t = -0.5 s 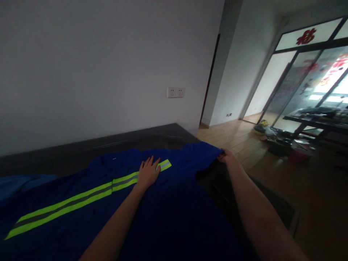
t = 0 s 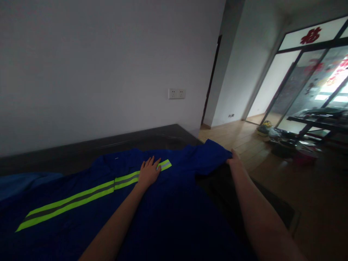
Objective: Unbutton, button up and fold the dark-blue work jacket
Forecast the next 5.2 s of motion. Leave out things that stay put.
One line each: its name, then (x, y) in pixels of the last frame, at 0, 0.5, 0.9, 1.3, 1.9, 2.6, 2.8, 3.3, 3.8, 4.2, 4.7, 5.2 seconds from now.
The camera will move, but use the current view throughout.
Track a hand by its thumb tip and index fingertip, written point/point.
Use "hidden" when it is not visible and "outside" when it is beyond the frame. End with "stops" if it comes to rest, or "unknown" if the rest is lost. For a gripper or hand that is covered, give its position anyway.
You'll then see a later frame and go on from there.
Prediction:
dark-blue work jacket: (124, 209) (124, 211) (117, 225) (117, 226) (118, 228) (118, 227) (118, 228) (121, 227) (121, 226) (120, 232) stops
left hand: (160, 166)/(160, 159) (160, 165)/(160, 158) (153, 162)/(157, 157) (113, 168)/(123, 168) (128, 162)/(129, 167) (120, 176)/(120, 175) (112, 177)/(113, 178) (106, 154)/(111, 153) unknown

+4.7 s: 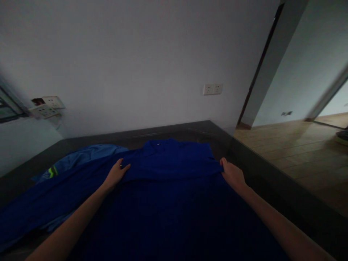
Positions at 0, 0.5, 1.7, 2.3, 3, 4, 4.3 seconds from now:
dark-blue work jacket: (162, 193) (162, 192) (162, 181) (160, 182) (159, 182) (161, 183) (164, 191)
left hand: (130, 165)/(126, 160) (128, 169)/(125, 161) (228, 183)/(231, 176) (228, 179)/(227, 169) (228, 183)/(228, 171) (200, 161)/(199, 154) (192, 158)/(193, 152)
right hand: (222, 168)/(220, 166) (224, 171)/(219, 169) (205, 144)/(208, 145) (208, 138)/(209, 138) (198, 150)/(199, 144) (202, 163)/(204, 155) (203, 163)/(205, 155)

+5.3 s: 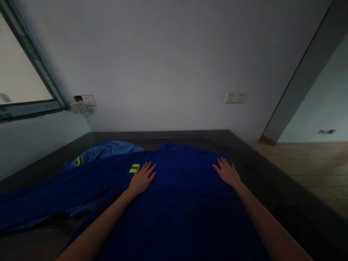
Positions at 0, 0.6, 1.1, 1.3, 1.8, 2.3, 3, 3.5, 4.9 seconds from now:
left hand: (155, 173)/(156, 164) (155, 172)/(155, 164) (138, 166)/(138, 163) (140, 169)/(138, 166) (142, 166)/(142, 160) (141, 170)/(144, 164) (153, 172)/(154, 165) stops
right hand: (214, 166)/(219, 159) (211, 161)/(215, 155) (232, 148)/(229, 147) (240, 147)/(237, 147) (227, 151)/(225, 151) (213, 161)/(216, 156) (221, 155)/(219, 151) (216, 159)/(218, 153) (236, 175)/(241, 181)

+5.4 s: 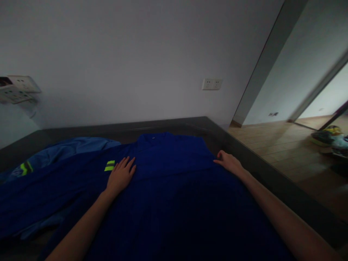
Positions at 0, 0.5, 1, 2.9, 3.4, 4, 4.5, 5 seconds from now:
dark-blue work jacket: (158, 188) (158, 188) (158, 188) (141, 180) (143, 181) (147, 184) (150, 187) (152, 189)
right hand: (214, 159)/(218, 158) (209, 152)/(213, 155) (206, 145)/(206, 144) (117, 184)/(118, 174) (116, 184)/(118, 175) (115, 184)/(116, 174) (122, 167)/(121, 161) (183, 145)/(181, 149)

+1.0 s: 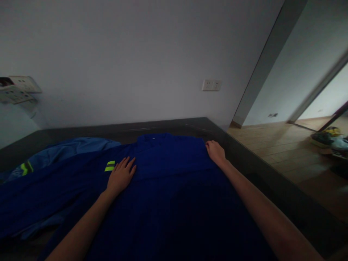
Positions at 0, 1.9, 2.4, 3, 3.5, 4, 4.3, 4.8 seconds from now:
dark-blue work jacket: (158, 188) (141, 181) (143, 182) (147, 184) (150, 187) (153, 189) stops
right hand: (206, 145)/(206, 145) (117, 184)/(119, 174) (116, 185)/(118, 175) (116, 184)/(116, 175) (122, 167)/(122, 161) (183, 145)/(181, 149) (181, 159)/(181, 151) unknown

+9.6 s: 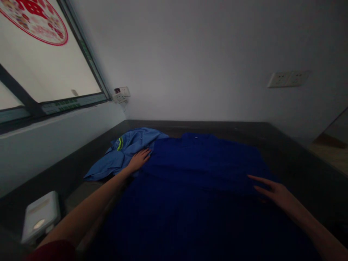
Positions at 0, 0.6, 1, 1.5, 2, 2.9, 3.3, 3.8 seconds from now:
left hand: (149, 156)/(151, 150) (144, 150)/(145, 145) (143, 157)/(146, 153) (141, 170)/(147, 169) (140, 168)/(146, 168) (166, 146)/(164, 141) (166, 145)/(164, 139) (178, 163)/(180, 156)
right hand: (253, 184)/(247, 176) (253, 184)/(246, 176) (252, 185)/(246, 176) (253, 189)/(248, 175) (258, 189)/(252, 173) (259, 195)/(252, 176) (261, 193)/(253, 176) (228, 179)/(224, 169)

